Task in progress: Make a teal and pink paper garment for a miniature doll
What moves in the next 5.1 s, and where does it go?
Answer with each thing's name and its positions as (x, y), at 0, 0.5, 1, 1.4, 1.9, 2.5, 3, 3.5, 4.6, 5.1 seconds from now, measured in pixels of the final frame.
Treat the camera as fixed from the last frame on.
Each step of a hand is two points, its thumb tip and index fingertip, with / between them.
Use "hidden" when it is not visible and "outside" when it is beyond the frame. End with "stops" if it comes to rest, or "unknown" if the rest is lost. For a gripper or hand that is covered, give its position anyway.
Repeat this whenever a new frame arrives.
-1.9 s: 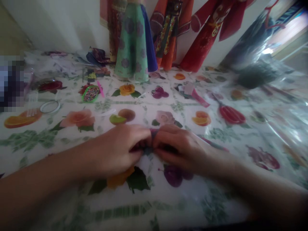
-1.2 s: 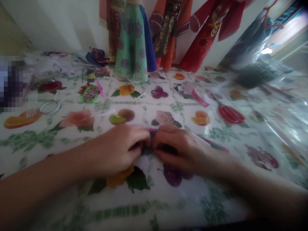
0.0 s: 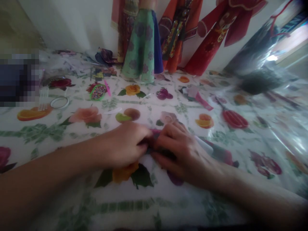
teal and pink paper garment: (154, 140) (153, 139) (155, 145) (153, 146) (154, 143) (154, 143) (158, 142) (158, 144) (159, 147) (155, 143)
left hand: (146, 146)/(148, 153) (146, 146)/(147, 154) (148, 147)/(150, 153) (143, 150)/(145, 151) (142, 151)/(141, 155) (146, 146)/(149, 150) (148, 145)/(145, 149) (146, 152)/(148, 154) (149, 153)/(150, 160) (145, 145)/(145, 151)
right hand: (155, 152)/(157, 153) (155, 153)/(155, 155) (159, 155)/(159, 149) (160, 153)/(162, 155) (161, 150)/(164, 153) (161, 150)/(163, 152) (166, 144)/(166, 146) (161, 158)/(163, 155) (160, 159)/(162, 157) (162, 151)/(165, 156)

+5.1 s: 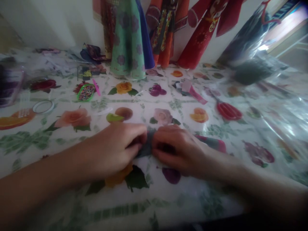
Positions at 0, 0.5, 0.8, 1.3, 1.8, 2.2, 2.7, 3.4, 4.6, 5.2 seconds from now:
left hand: (138, 145)/(138, 152) (134, 151)/(136, 157) (145, 149)/(143, 153) (144, 148)/(141, 152) (143, 148)/(143, 153) (143, 147)/(144, 152) (149, 148)/(148, 153) (146, 147)/(146, 153) (145, 147)/(146, 154) (146, 147)/(148, 154)
right hand: (157, 151)/(159, 155) (156, 150)/(160, 154) (157, 150)/(161, 154) (160, 148)/(159, 148) (160, 152)/(159, 155) (161, 150)/(160, 154) (161, 147)/(159, 152) (162, 148)/(161, 153) (161, 155)/(159, 159) (159, 155)/(158, 157)

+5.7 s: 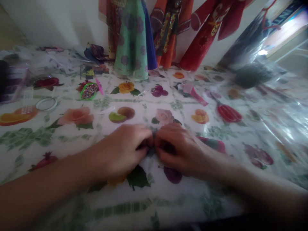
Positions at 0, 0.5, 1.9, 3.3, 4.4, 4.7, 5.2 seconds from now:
teal and pink paper garment: (153, 146) (151, 147) (151, 144) (160, 127) (174, 136) (168, 129) (162, 132)
left hand: (146, 148)/(148, 153) (145, 155)/(145, 155) (146, 148)/(139, 152) (144, 104)/(139, 106) (158, 128)/(158, 128) (157, 117)/(159, 116) (157, 113)/(148, 120)
right hand: (161, 149)/(162, 153) (159, 150)/(164, 152) (161, 146)/(160, 146) (165, 127)/(167, 128) (174, 137)/(172, 100) (164, 137)/(158, 115) (164, 128)/(163, 130)

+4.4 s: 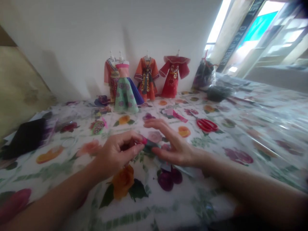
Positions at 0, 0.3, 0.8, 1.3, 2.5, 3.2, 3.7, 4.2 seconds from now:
left hand: (142, 145)/(143, 145) (140, 138)/(142, 138) (141, 136)/(137, 142) (142, 141)/(141, 145) (137, 141)/(136, 146) (143, 146)/(137, 152) (135, 139)/(136, 144) (147, 150)/(144, 155)
right hand: (153, 150)/(145, 128) (149, 151)/(143, 137) (149, 145)/(150, 147) (150, 144)/(150, 146) (154, 146)/(154, 149) (153, 151)/(153, 152) (155, 147)/(156, 149) (152, 152)/(153, 152)

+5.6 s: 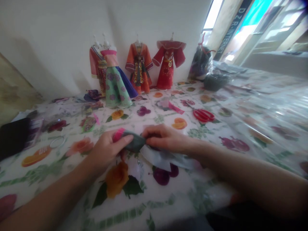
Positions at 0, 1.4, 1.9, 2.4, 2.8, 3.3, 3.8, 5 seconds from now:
teal and pink paper garment: (142, 145) (142, 145) (141, 146) (144, 143) (143, 138) (146, 145) (144, 133) (139, 133)
left hand: (134, 136)/(128, 147) (141, 144)/(137, 143) (133, 140)/(131, 142) (124, 129)/(122, 136) (122, 126)/(121, 131) (122, 124)/(123, 134) (120, 124)/(118, 128) (125, 125)/(123, 131)
right hand: (146, 143)/(144, 145) (144, 144)/(145, 147) (144, 144)/(147, 147) (146, 140)/(147, 142) (148, 135)/(145, 137) (147, 131)/(145, 135) (146, 127)/(143, 128) (146, 138)/(146, 136)

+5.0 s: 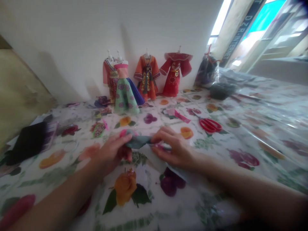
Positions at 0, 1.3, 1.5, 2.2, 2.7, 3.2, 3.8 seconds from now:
teal and pink paper garment: (148, 143) (147, 149) (148, 148) (144, 142) (145, 143) (145, 151) (143, 149)
left hand: (135, 135)/(133, 140) (123, 127)/(120, 138) (137, 140)/(129, 128) (137, 143)/(138, 135) (133, 145)/(138, 143) (150, 163)/(148, 156) (149, 156)/(149, 155)
right hand: (155, 148)/(155, 147) (163, 153)/(165, 151) (160, 156)/(164, 153) (156, 133)/(157, 138) (161, 131)/(162, 131) (159, 138)/(160, 139) (159, 134)/(160, 133)

